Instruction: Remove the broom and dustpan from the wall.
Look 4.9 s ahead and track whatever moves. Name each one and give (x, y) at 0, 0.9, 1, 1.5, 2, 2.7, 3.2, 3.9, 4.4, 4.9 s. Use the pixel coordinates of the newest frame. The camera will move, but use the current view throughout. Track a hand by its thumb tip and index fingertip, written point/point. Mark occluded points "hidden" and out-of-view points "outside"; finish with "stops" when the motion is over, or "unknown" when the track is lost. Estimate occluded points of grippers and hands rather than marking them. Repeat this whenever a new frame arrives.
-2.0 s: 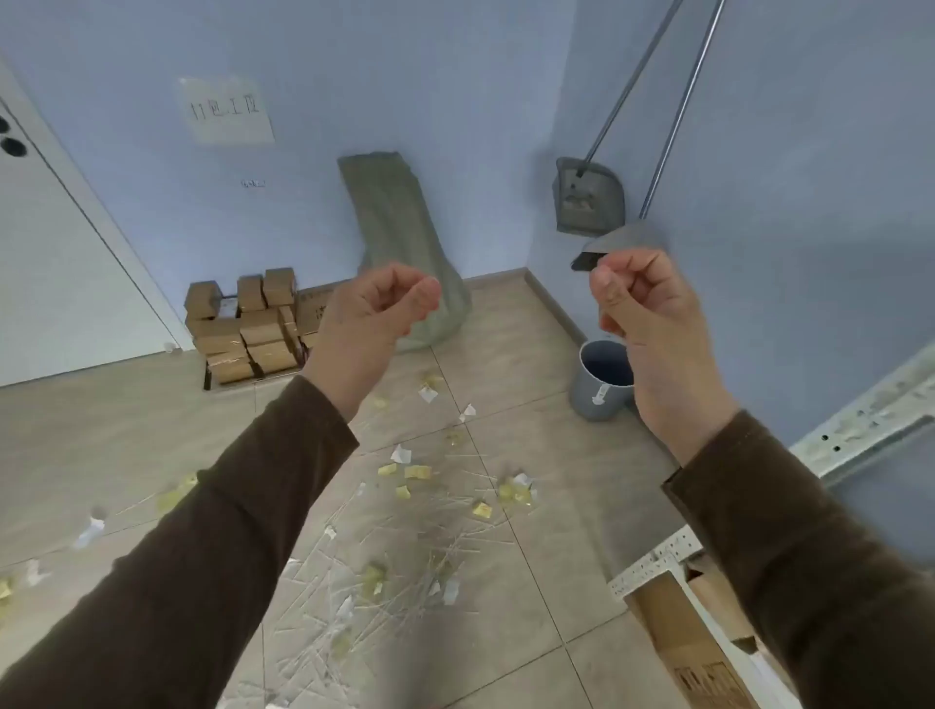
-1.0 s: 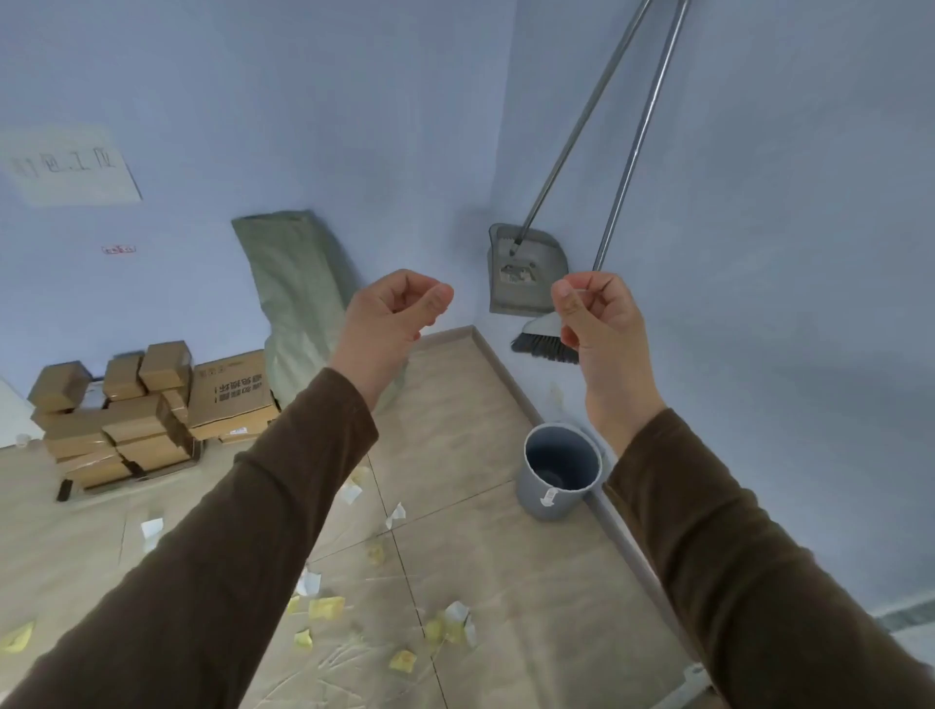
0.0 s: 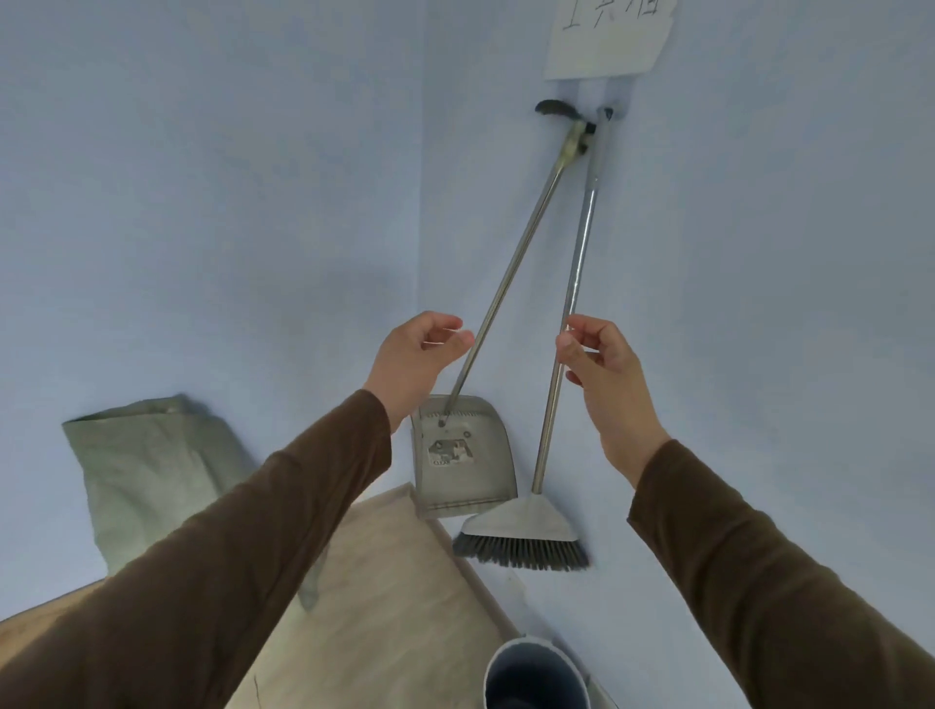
grey broom with metal handle: (558, 368) (558, 368) (558, 368) (563, 339) (566, 338) (568, 335) (570, 339) (554, 429) (518, 577) outside
grey long-handled dustpan: (459, 446) (459, 446) (459, 446) (459, 426) (462, 426) (463, 420) (459, 436) (403, 562) outside outside
left hand: (468, 330)/(465, 325) (539, 200)/(525, 200) (543, 197)/(529, 197) (546, 200)/(545, 207) (541, 189)/(543, 198) (542, 171)/(543, 182) (526, 181)/(526, 195) (432, 292)/(421, 305) (309, 499)/(300, 486) outside
right hand: (566, 332)/(566, 319) (583, 210)/(596, 206) (580, 211)/(594, 207) (581, 221)/(579, 229) (579, 212)/(580, 220) (582, 206)/(580, 214) (582, 212)/(580, 220) (553, 322)/(556, 332) (514, 513)/(521, 498) outside

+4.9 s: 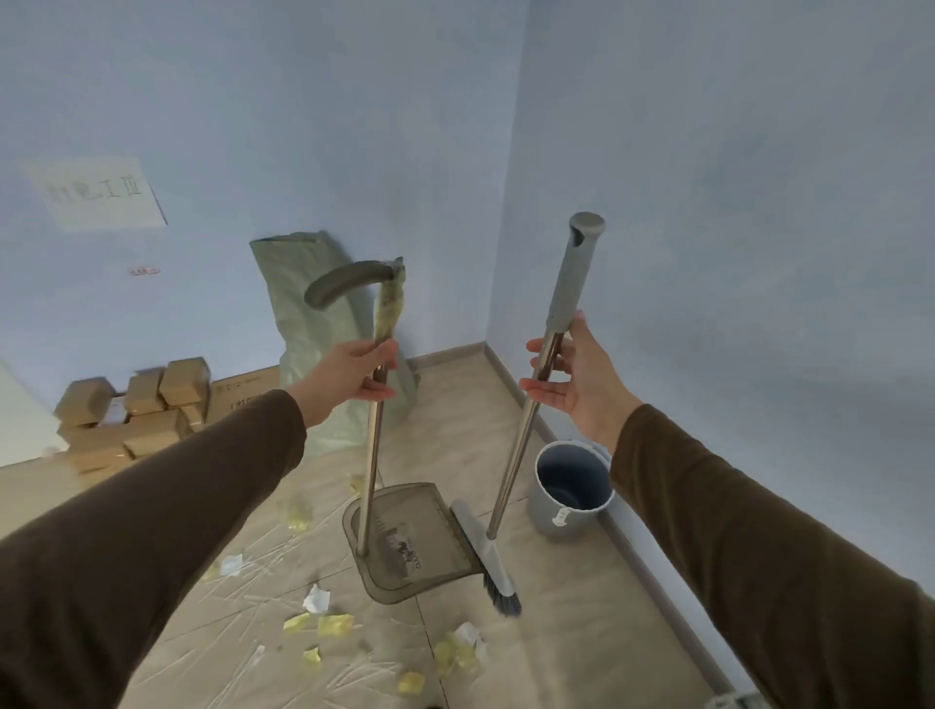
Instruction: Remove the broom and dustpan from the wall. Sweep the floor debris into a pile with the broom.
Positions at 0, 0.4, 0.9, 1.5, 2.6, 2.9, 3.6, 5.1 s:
grey broom with metal handle: (526, 424) (498, 536) outside outside outside outside outside outside
grey long-handled dustpan: (405, 541) (376, 660) outside outside outside outside outside outside
left hand: (397, 347)/(395, 366) (321, 434)/(341, 430) (121, 687)/(177, 661) outside unknown
right hand: (569, 316)/(529, 348) (516, 405)/(484, 430) (385, 623)/(389, 586) outside outside outside outside outside

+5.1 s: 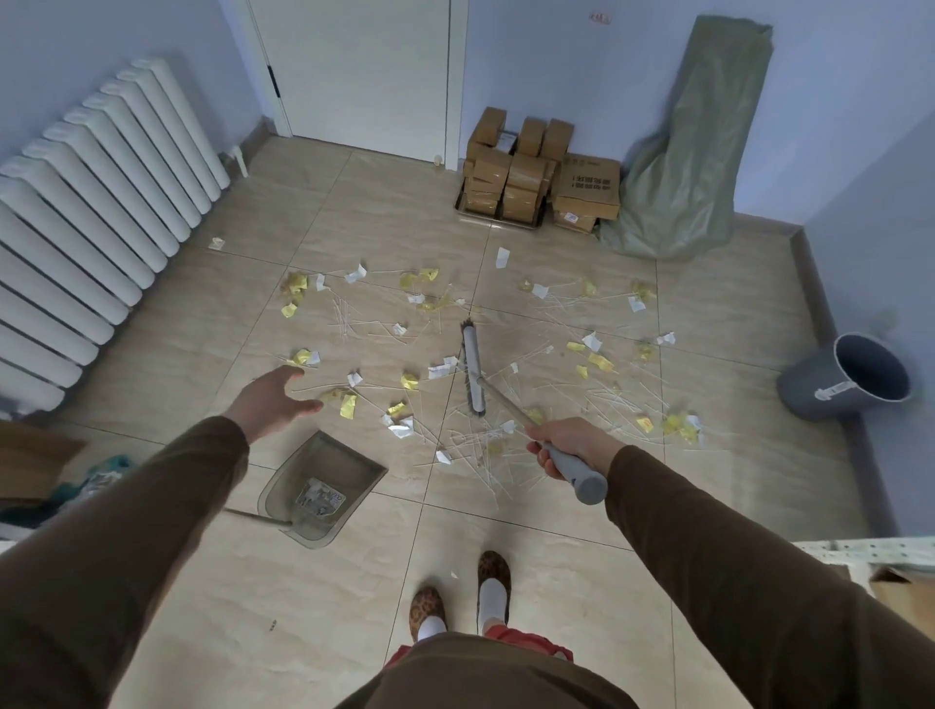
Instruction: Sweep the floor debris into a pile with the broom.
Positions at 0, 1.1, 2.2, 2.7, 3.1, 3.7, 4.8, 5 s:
grey broom with metal handle: (517, 414) (762, 462) (799, 422) (778, 405) (828, 405) (785, 391) (787, 311) (800, 302)
litter of paper scraps and white sticks: (453, 373) (453, 373) (453, 373) (633, 325) (671, 323) (652, 306) (664, 275) (686, 260)
left hand: (322, 410)/(301, 377) (656, 398)/(641, 372) (696, 379)/(683, 359) (725, 375)/(711, 355) (758, 370)/(738, 350) (746, 345)/(728, 328) (735, 293)/(715, 279) (745, 283)/(725, 270)
right hand: (524, 429)/(531, 446) (752, 491)/(739, 491) (794, 442)/(779, 442) (766, 435)/(763, 430) (840, 440)/(830, 430) (795, 416)/(781, 414) (793, 331)/(784, 331) (823, 321)/(808, 325)

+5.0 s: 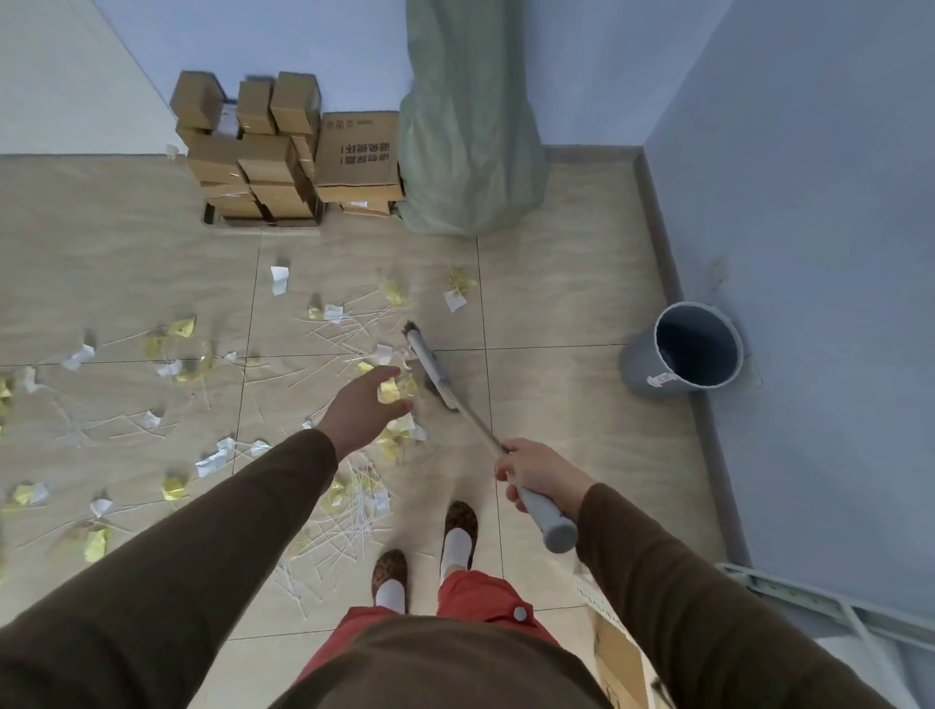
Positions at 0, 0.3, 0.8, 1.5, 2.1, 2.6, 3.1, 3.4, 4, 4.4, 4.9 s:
grey broom with metal handle: (481, 427) (527, 396) (499, 287) (438, 314) (391, 302) (439, 330) (334, 436) (355, 488) (280, 544) (297, 611) (192, 700)
litter of paper scraps and white sticks: (278, 424) (282, 414) (278, 408) (274, 398) (271, 405) (270, 409) (240, 437) (234, 454) (242, 458) (232, 465) (221, 470)
left hand: (411, 403)/(399, 371) (419, 388)/(405, 359) (395, 351)/(384, 326) (345, 352)/(344, 351) (324, 355)/(322, 354) (339, 377)/(337, 372) (244, 477)/(247, 466) (222, 517)/(228, 503) (221, 584)/(226, 566) (207, 600)/(215, 579) (92, 649)/(108, 620)
right hand: (503, 461)/(494, 459) (553, 451)/(551, 427) (510, 316)/(503, 325) (466, 346)/(451, 333) (407, 332)/(402, 328) (465, 380)/(458, 358) (360, 482)/(344, 469) (354, 547)/(363, 515) (282, 585)/(271, 576) (282, 669)/(279, 647) outside

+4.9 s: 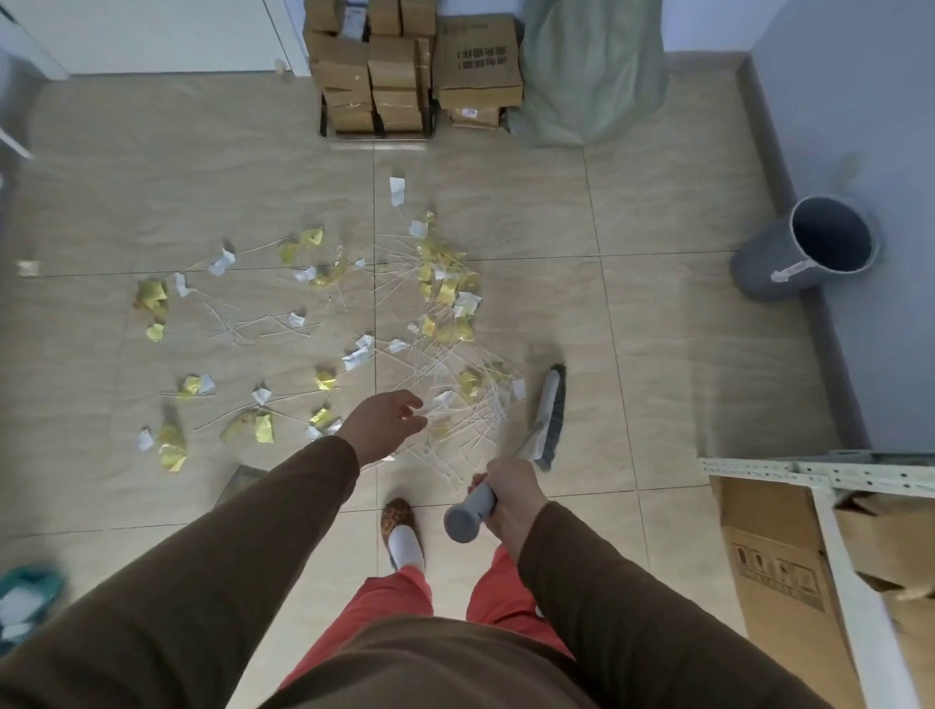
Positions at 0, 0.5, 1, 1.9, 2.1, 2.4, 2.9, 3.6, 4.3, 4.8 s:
grey broom with metal handle: (527, 450) (423, 433) (415, 527) (271, 470) (227, 481) (160, 471) (240, 363) (254, 377) (133, 395) (85, 380)
litter of paper scraps and white sticks: (394, 348) (331, 353) (340, 368) (216, 317) (204, 318) (213, 302) (252, 257) (252, 249) (189, 267) (213, 260)
left hand: (424, 419)/(419, 406) (364, 435)/(362, 421) (359, 461)/(357, 447) (268, 440)/(269, 426) (223, 440)/(226, 428) (153, 442)/(157, 431) (136, 399)/(138, 392) (165, 370)/(168, 365) (92, 408)/(98, 402) (46, 411)/(50, 407)
right hand: (494, 473)/(489, 463) (418, 465)/(416, 462) (365, 547)/(357, 541) (293, 490)/(284, 498) (248, 504)/(247, 509) (187, 486)/(186, 485) (271, 367)/(265, 369) (287, 372)/(280, 377) (181, 396)/(176, 388) (114, 377)/(107, 385)

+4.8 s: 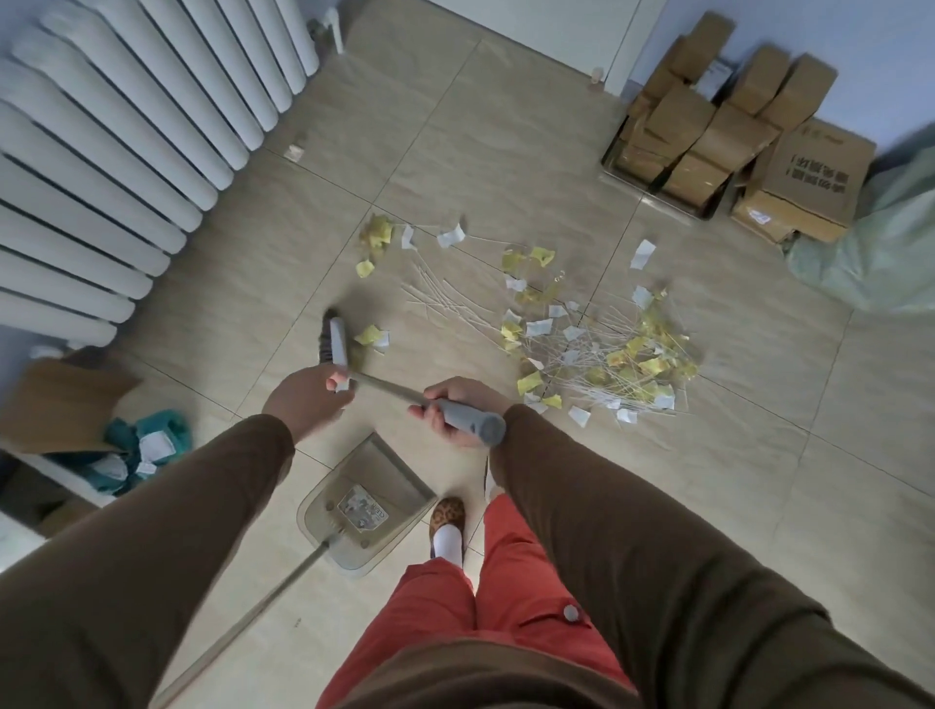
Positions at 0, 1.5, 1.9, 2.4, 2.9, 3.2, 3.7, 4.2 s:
grey broom with metal handle: (402, 392) (504, 244) (523, 223) (595, 194) (721, 241) (770, 209) (721, 296) (829, 348)
litter of paper scraps and white sticks: (577, 346) (561, 233) (577, 208) (609, 248) (705, 229) (682, 254) (646, 282) (669, 302)
left hand: (348, 393)/(344, 382) (374, 236)/(374, 231) (411, 220)/(411, 214) (470, 206)/(469, 200) (570, 196)/(569, 190) (577, 194)/(576, 188) (572, 209)/(572, 204) (628, 238)/(627, 230)
right hand: (424, 401)/(418, 408) (529, 263)/(515, 273) (545, 248)/(535, 246) (613, 213)/(594, 215) (743, 275)/(728, 275) (770, 258)/(774, 235) (756, 355)/(733, 327) (865, 421)/(852, 392)

